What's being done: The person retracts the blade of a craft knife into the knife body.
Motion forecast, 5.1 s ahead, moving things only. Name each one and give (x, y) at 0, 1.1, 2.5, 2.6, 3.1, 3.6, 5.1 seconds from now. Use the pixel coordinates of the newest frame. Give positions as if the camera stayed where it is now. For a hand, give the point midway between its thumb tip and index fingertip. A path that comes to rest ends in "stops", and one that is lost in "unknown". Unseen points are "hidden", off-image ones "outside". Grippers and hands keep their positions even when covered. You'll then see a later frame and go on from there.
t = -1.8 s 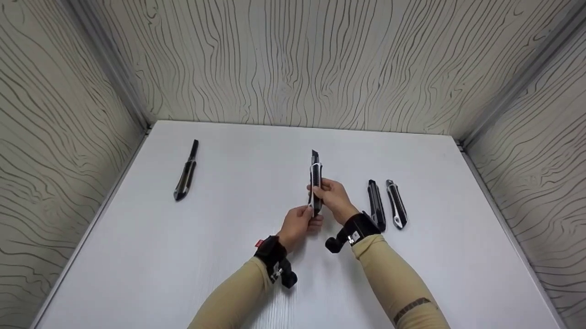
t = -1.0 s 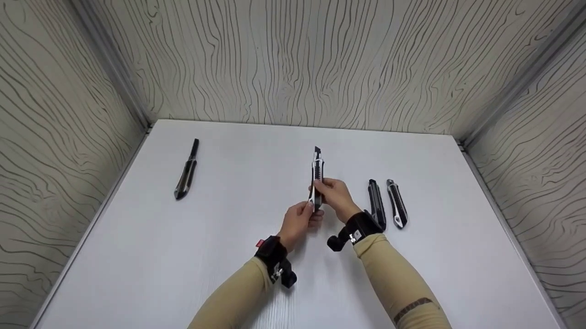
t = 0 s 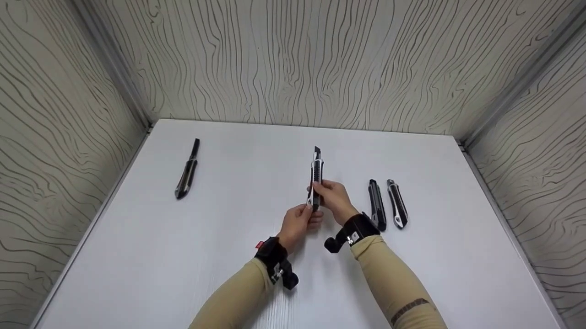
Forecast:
silver and black craft knife: (316, 183) (315, 183) (312, 182) (312, 182) (317, 185) (336, 190) (357, 201)
left hand: (322, 216) (323, 218) (320, 214) (320, 214) (324, 216) (340, 222) (335, 220)
right hand: (319, 192) (320, 194) (318, 195) (317, 196) (322, 196) (339, 203) (363, 214)

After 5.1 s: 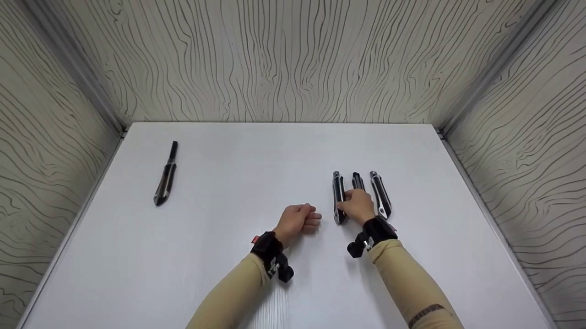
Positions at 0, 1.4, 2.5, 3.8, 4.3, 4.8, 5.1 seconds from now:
silver and black craft knife: (166, 180) (166, 180) (166, 178) (176, 175) (206, 175) (258, 176) (280, 182)
left hand: (320, 216) (283, 204) (167, 202) (182, 200) (212, 198) (261, 200) (282, 205)
right hand: (348, 207) (329, 200) (263, 210) (271, 208) (278, 207) (295, 194) (303, 188)

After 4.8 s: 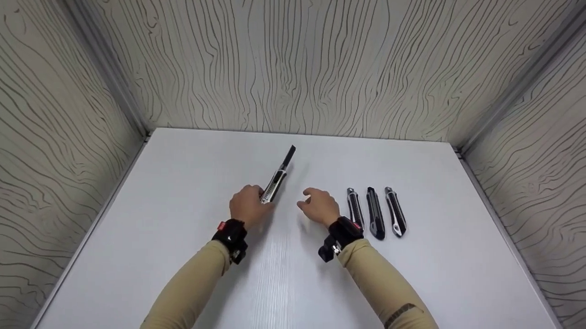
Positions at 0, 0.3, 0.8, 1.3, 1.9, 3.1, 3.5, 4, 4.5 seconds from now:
silver and black craft knife: (274, 186) (295, 193) (307, 201) (312, 209) stops
left hand: (275, 209) (296, 216) (307, 223) (313, 225) (322, 232) stops
right hand: (308, 206) (317, 200) stops

